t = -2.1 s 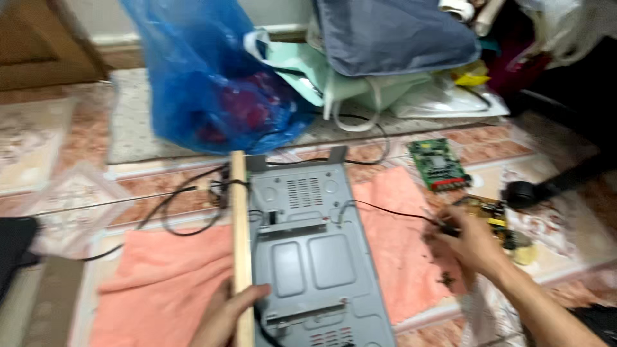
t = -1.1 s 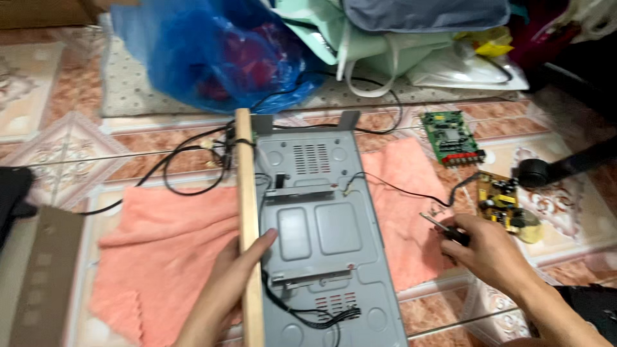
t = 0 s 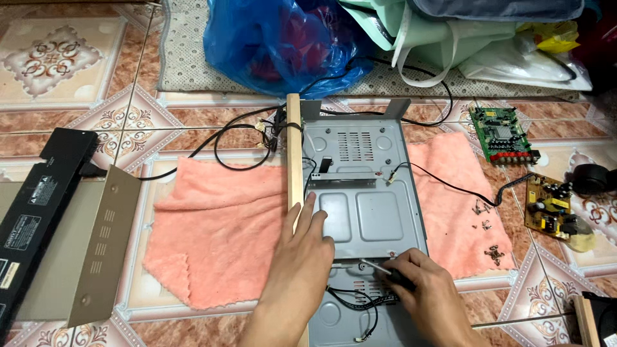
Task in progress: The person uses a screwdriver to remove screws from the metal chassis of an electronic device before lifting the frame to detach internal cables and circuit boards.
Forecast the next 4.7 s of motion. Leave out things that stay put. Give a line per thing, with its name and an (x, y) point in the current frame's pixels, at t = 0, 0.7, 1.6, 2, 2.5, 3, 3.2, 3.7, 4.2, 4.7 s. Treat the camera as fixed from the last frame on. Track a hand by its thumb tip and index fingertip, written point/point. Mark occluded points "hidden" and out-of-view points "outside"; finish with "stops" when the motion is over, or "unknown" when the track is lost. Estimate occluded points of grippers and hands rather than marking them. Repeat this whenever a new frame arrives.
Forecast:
black-handled screwdriver: (392, 275) (383, 275) (400, 280) (400, 280) (396, 282) (389, 273) (385, 263) (388, 272) stops
left hand: (308, 263)/(321, 258) (327, 287)/(338, 253) (375, 291)/(367, 261) (372, 284)/(372, 262) (367, 287)/(371, 262) (367, 287)/(372, 261) (367, 288)/(370, 265) (373, 303)/(370, 261) (378, 294)/(369, 263) (378, 302)/(370, 261)
right hand: (387, 282)/(380, 268) (387, 281)/(378, 261) (404, 292)/(400, 273) (405, 293)/(401, 273) (399, 295)/(395, 274) (403, 288)/(394, 278) (398, 277)/(389, 269) (400, 288)/(389, 274) (401, 285)/(395, 271) (398, 283)/(389, 271)

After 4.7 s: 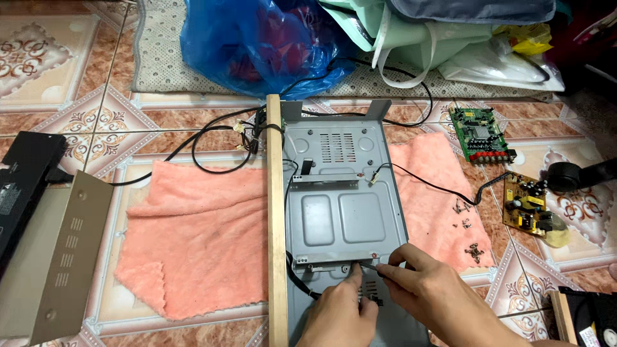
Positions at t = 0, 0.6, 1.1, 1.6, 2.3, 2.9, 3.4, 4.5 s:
black-handled screwdriver: (376, 268) (391, 266) (392, 263) (392, 260) (393, 261) (392, 258) (388, 263) (374, 269)
right hand: (385, 284)/(377, 272) (392, 274)/(382, 261) (393, 272)/(383, 262) (394, 270)/(384, 260) (396, 270)/(386, 262) (393, 265)/(386, 252) (384, 272)/(387, 272) (395, 287)/(394, 291)

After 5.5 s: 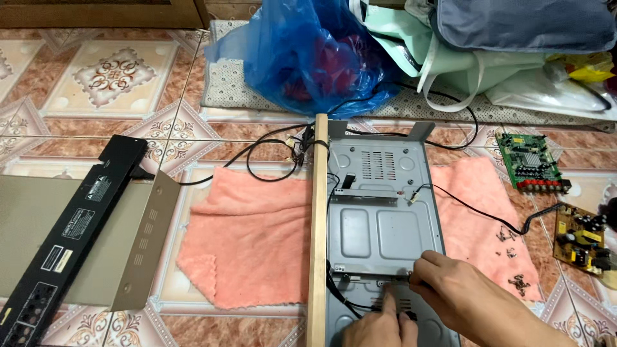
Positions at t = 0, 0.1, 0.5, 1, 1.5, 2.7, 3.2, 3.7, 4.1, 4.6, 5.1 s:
black-handled screwdriver: (410, 278) (415, 278) (425, 282) (413, 279) (422, 273) (415, 273) (414, 275) (410, 274) (406, 274) (418, 270) (410, 269)
left hand: (406, 316)/(385, 287) (411, 319)/(396, 283) (412, 320)/(398, 279) (407, 320)/(385, 279) (398, 308)/(387, 313) (309, 273)/(294, 265) (309, 273)/(296, 267) (311, 277)/(300, 267) (314, 277)/(306, 266) (319, 278)/(309, 267) (321, 281)/(307, 273)
right hand: (412, 287)/(416, 291) (419, 287)/(422, 289) (430, 289)/(430, 289) (415, 291)/(419, 289) (398, 266)/(410, 275) (399, 255)/(416, 263) (404, 259)/(440, 294) (410, 268)/(425, 284) (418, 270)/(429, 283) (417, 259)/(434, 273) (413, 264)/(425, 273)

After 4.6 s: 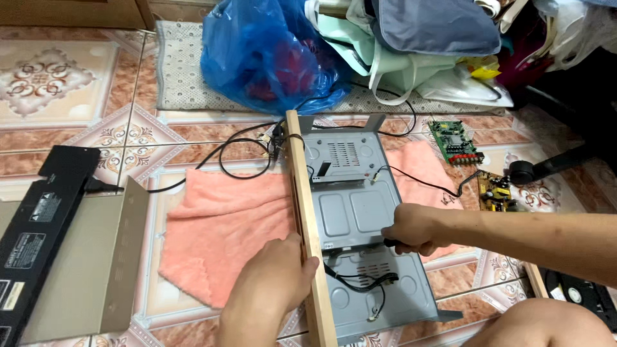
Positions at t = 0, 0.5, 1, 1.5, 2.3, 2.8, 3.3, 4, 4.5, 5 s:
left hand: (314, 260)/(300, 255) (316, 263)/(299, 260) (315, 259)/(301, 257) (316, 255)/(303, 256) (313, 250)/(300, 247) (321, 257)/(307, 255) (327, 270)/(299, 255) (323, 273)/(301, 258) stops
right hand: (386, 233)/(403, 241) (383, 238)/(395, 243) (386, 241)/(398, 250) (380, 235)/(399, 249) (383, 239)/(398, 257) (384, 234)/(399, 241) (377, 236)/(396, 234) (394, 238)/(398, 243) (385, 254)/(398, 245) (388, 249)/(396, 248)

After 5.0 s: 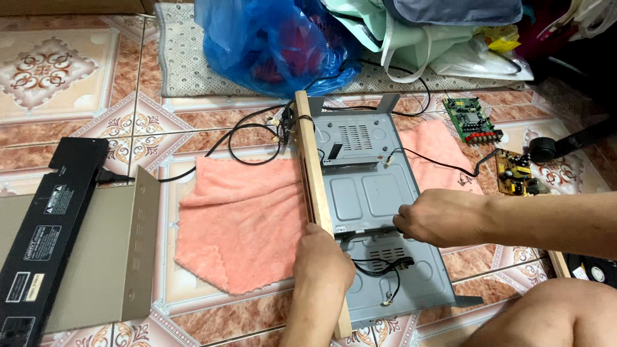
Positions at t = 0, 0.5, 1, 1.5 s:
black-handled screwdriver: (398, 229) (400, 224) (521, 148) (464, 202)
left hand: (341, 257)/(320, 241) (346, 256)/(313, 233) (337, 223)/(302, 196) (319, 207)/(292, 196)
right hand: (407, 229)/(415, 228) (412, 218)/(408, 230) (500, 167)/(507, 169) (458, 208)/(456, 201)

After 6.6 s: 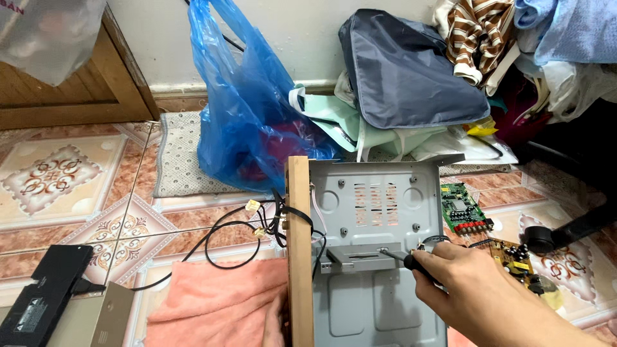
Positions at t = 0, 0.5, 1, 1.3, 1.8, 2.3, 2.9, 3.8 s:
black-handled screwdriver: (410, 261) (405, 259) (386, 248) (395, 248) (403, 247) (398, 250) (396, 248) (393, 238)
right hand: (417, 276)/(426, 276) (409, 261)/(445, 288) (426, 269)/(407, 279) (390, 242)/(400, 255) (401, 226)/(417, 263) (401, 240)/(414, 289) (415, 254)/(422, 289) (421, 260)/(424, 277)

